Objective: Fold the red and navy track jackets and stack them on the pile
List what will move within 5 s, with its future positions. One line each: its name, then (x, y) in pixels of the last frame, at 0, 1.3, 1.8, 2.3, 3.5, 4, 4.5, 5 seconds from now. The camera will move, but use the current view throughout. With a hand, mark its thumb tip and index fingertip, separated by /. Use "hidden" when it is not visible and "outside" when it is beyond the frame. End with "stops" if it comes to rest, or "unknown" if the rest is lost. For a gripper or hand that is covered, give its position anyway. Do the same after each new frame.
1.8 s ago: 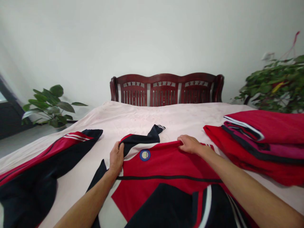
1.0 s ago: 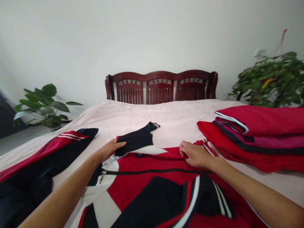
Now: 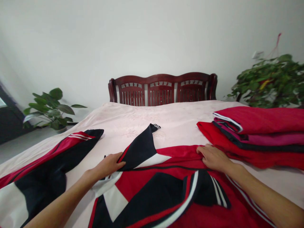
red and navy track jacket: (161, 175) (163, 177) (164, 177) (165, 177) (166, 181) (168, 183) (172, 191) (175, 192)
left hand: (125, 160)/(124, 159) (160, 170)/(162, 169) (135, 151)/(137, 152) (139, 169)/(139, 169) (139, 165)/(138, 169) (137, 165)/(135, 171) outside/(136, 207) (106, 227)/(116, 212)
right hand: (206, 155)/(199, 155) (174, 137)/(173, 137) (187, 146)/(185, 144) unknown

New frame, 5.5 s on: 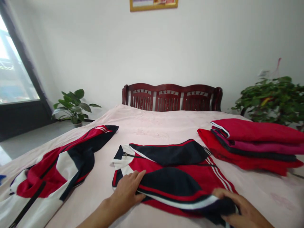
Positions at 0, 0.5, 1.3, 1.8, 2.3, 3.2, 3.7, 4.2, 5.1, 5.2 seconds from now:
red and navy track jacket: (169, 170) (171, 178) (171, 183) (168, 168) (169, 165) (169, 168) (169, 168) (173, 176) (173, 177) (171, 178)
left hand: (140, 193)/(145, 175) (127, 208)/(135, 207) (121, 212)/(126, 217) (124, 174)/(132, 169) (122, 166)/(125, 165) (117, 185)/(123, 186) (123, 180)/(122, 182) (123, 186)/(120, 191) (148, 184)/(153, 179) (151, 172)/(153, 172)

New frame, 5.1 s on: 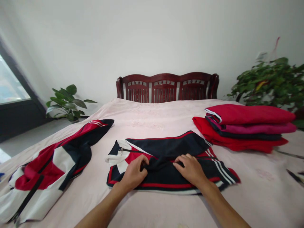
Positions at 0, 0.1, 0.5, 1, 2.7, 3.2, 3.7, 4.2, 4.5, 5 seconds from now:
left hand: (143, 169)/(148, 165) (146, 159)/(147, 159) (148, 153)/(150, 151) (159, 168)/(163, 156) (138, 139)/(139, 139) (138, 138)/(139, 137) (142, 136)/(143, 136) (150, 144)/(148, 138) (130, 143)/(133, 139) (119, 163)/(121, 155)
right hand: (175, 162)/(176, 164) (174, 163)/(176, 164) (181, 158)/(181, 154) (182, 159)/(180, 153) unknown

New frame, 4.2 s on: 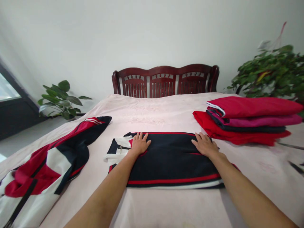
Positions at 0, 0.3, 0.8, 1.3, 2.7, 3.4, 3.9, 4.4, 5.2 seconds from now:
left hand: (150, 140)/(148, 134) (130, 140)/(133, 136) (119, 161)/(121, 153) (106, 160)/(107, 154) (118, 152)/(116, 153) (122, 145)/(124, 138) (133, 153)/(130, 144) (133, 153)/(130, 144) unknown
right hand: (193, 139)/(196, 133) (194, 138)/(198, 132) (183, 159)/(185, 149) (185, 158)/(185, 150) (188, 157)/(187, 151) stops

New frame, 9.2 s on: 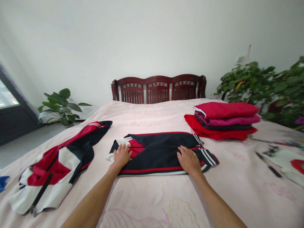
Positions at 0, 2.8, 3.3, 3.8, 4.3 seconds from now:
red and navy track jacket: (159, 153) (163, 153) (156, 152) (148, 155) (147, 154)
left hand: (131, 150)/(129, 144) (156, 151)/(154, 144) (149, 146)/(147, 140) (144, 145)/(147, 142) (144, 147)/(147, 144)
right hand: (179, 152)/(178, 147) (199, 141)/(199, 146) (173, 129)/(174, 127) (163, 139)/(161, 141) (161, 157)/(159, 153)

